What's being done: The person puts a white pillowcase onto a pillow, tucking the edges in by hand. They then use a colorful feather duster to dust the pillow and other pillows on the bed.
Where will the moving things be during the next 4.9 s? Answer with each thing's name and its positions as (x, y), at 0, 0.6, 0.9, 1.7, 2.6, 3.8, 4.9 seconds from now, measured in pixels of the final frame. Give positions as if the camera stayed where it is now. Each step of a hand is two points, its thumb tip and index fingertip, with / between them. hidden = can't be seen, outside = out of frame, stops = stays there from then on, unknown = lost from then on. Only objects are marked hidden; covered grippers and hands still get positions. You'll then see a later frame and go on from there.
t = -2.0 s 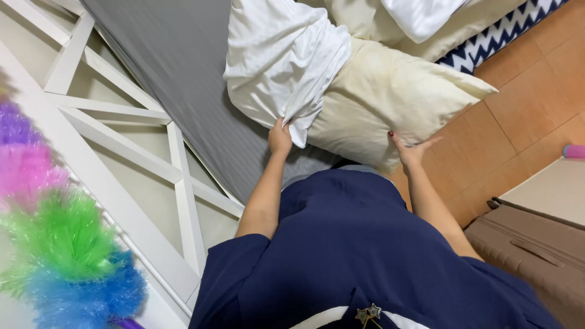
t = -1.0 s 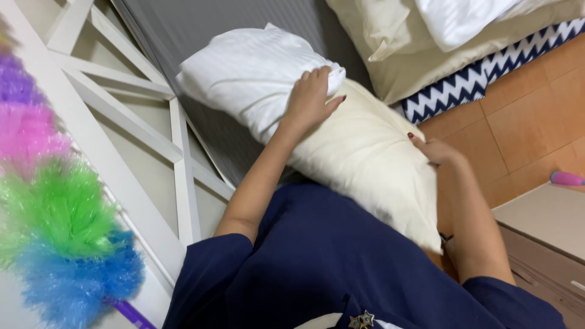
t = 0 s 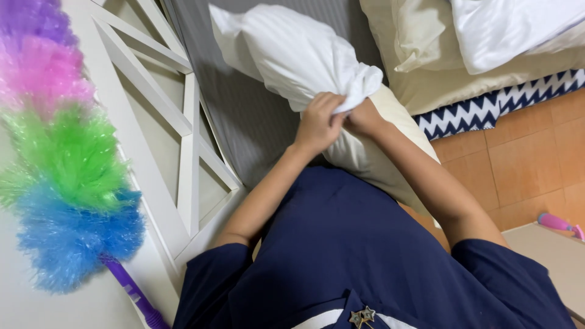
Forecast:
cream pillow: (388, 128) (391, 130) (393, 126) (397, 129) (391, 125) (354, 141) (378, 109)
white striped pillowcase: (297, 59) (298, 78) (294, 65) (301, 84) (287, 73) (272, 91) (290, 46)
left hand: (342, 112)/(342, 99) (304, 74)/(288, 48) (345, 87)/(354, 68) (307, 66)/(310, 64) (329, 81)/(322, 68) (338, 114)/(306, 93) (338, 52)/(326, 30)
right hand: (338, 115)/(337, 108) (308, 91)/(304, 78) (306, 87)/(304, 68) (311, 87)/(308, 65) (314, 110)/(306, 92) (388, 120)/(385, 121) (341, 149)/(347, 142)

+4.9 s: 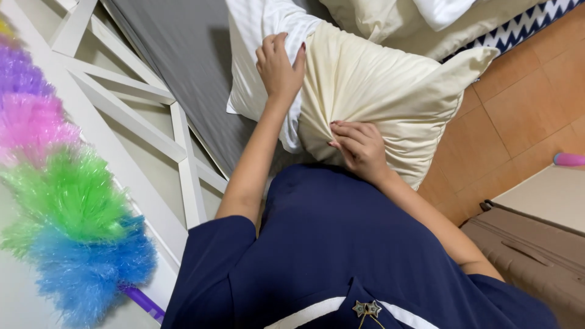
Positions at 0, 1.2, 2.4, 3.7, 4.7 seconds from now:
cream pillow: (356, 91) (365, 123) (334, 123) (309, 140) (286, 143)
white striped pillowcase: (256, 59) (260, 76) (264, 74) (280, 56) (275, 52)
left hand: (303, 50)/(285, 34) (327, 94)/(322, 90) (300, 134)/(268, 126) (299, 97)/(302, 84) (265, 110)/(247, 84)
right hand: (332, 141)/(335, 133) (353, 114)/(354, 77) (342, 147)/(345, 103) (366, 148)/(359, 153) (308, 110)/(303, 102)

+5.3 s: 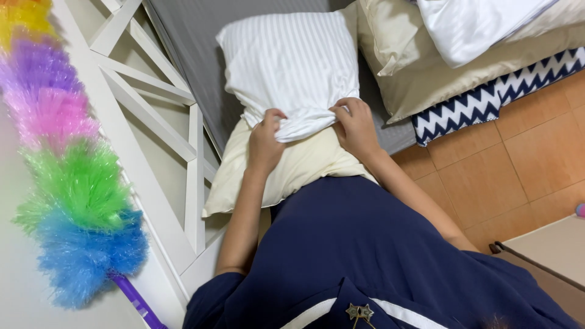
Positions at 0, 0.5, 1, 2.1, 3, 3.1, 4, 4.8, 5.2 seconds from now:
cream pillow: (302, 157) (277, 130) (300, 117) (332, 73) (346, 98) (359, 112) (358, 132) (392, 131) (339, 134)
white striped pillowcase: (292, 69) (289, 43) (285, 24) outside outside (324, 7) (322, 36) (320, 61) (316, 55)
left hand: (286, 130)/(282, 116) (332, 101)/(328, 85) (209, 98)/(217, 93) (290, 44)/(287, 43) (318, 73)/(316, 55) (331, 94)/(330, 77) (338, 104)/(329, 86) (330, 132)/(332, 122) (321, 123)/(305, 105)
right hand: (335, 123)/(331, 111) (328, 102)/(333, 86) (359, 97)/(355, 95) (364, 36)/(370, 13) (371, 63)/(377, 53) (377, 64)/(386, 38) (372, 119)/(362, 114) (336, 133)/(334, 114) (341, 102)/(334, 91)

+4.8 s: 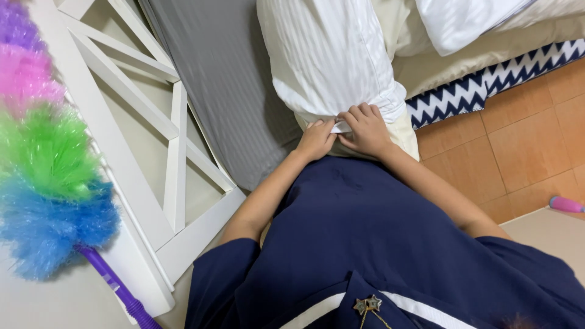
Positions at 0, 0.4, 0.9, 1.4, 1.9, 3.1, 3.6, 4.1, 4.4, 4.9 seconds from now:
cream pillow: (399, 137) (344, 137) (314, 132) (330, 148) (344, 165) (330, 153) (330, 183) (336, 178) (332, 186) (314, 216)
white striped pillowcase: (329, 59) (326, 53) (315, 51) (334, 61) (312, 68) (304, 77) (317, 95) (307, 94) (310, 113) (315, 137)
left hand: (334, 134)/(336, 123) (325, 124)/(310, 105) (262, 115)/(251, 102) (308, 97)/(306, 83) (334, 134)/(332, 124) (262, 145)/(256, 134) (265, 191)/(261, 160) (268, 178)/(251, 161) (274, 182)/(257, 172) (274, 221)/(266, 207)
right hand: (341, 137)/(341, 117) (349, 105)/(343, 93) (348, 78)/(345, 77) (364, 127)/(361, 117) (353, 141)/(361, 122) (383, 122)/(386, 112) (421, 151)/(428, 153) (411, 147)/(411, 129) (400, 163)/(397, 147) (396, 198)/(399, 184)

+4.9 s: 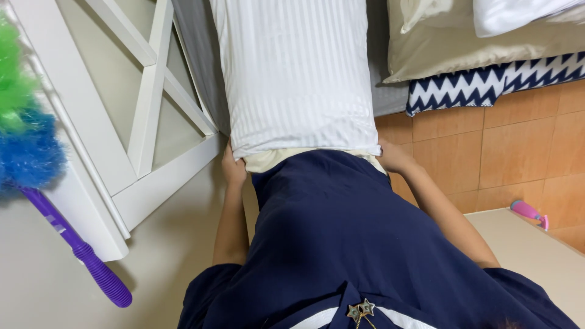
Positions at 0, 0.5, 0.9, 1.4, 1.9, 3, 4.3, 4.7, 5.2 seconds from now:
cream pillow: (279, 155) hidden hidden hidden hidden (309, 167) (287, 185) (278, 190) hidden
white striped pillowcase: (300, 69) (289, 113) (288, 145) (285, 145) (294, 118) (283, 132) (285, 140) (287, 148) (275, 144)
left hand: (236, 152)/(231, 134) (218, 196)/(224, 192) (214, 209)/(220, 199) (212, 216)/(214, 200) (260, 186)/(257, 184) (247, 171)/(260, 175) (234, 190)/(239, 204) (238, 200)/(244, 210) (253, 174)/(256, 168)
right hand: (365, 156)/(373, 144) (371, 191)/(372, 184) (370, 210)/(369, 204) (367, 212)/(366, 204) (365, 187)/(356, 188) (343, 172)/(351, 164) (327, 176)/(326, 164) (319, 161)/(328, 147) (314, 173)/(315, 166)

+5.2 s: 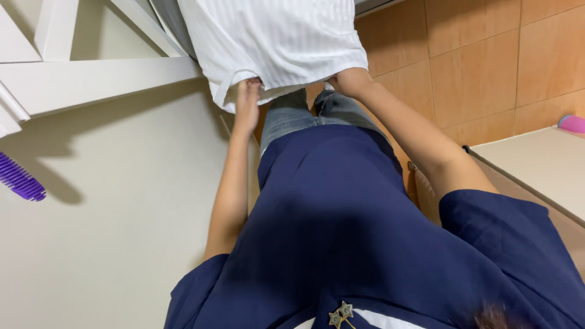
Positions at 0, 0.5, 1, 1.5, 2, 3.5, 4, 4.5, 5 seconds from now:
white striped pillowcase: (274, 41) (259, 10) outside outside outside (278, 18) (272, 17) stops
left hand: (253, 82)/(256, 77) (283, 67)/(276, 60) (293, 45)/(278, 29) (298, 49)/(283, 26) (314, 84)/(303, 70) (292, 89)/(279, 83) (252, 93)/(239, 80) (228, 94)/(225, 75) (241, 98)/(233, 91)
right hand: (324, 73)/(324, 66) (314, 59)/(296, 46) (335, 44)/(332, 40) (328, 43)/(335, 43) (335, 56)/(339, 53) (358, 48)/(356, 32) (356, 47)/(351, 22) (358, 30)/(349, 17) (347, 39)/(343, 28)

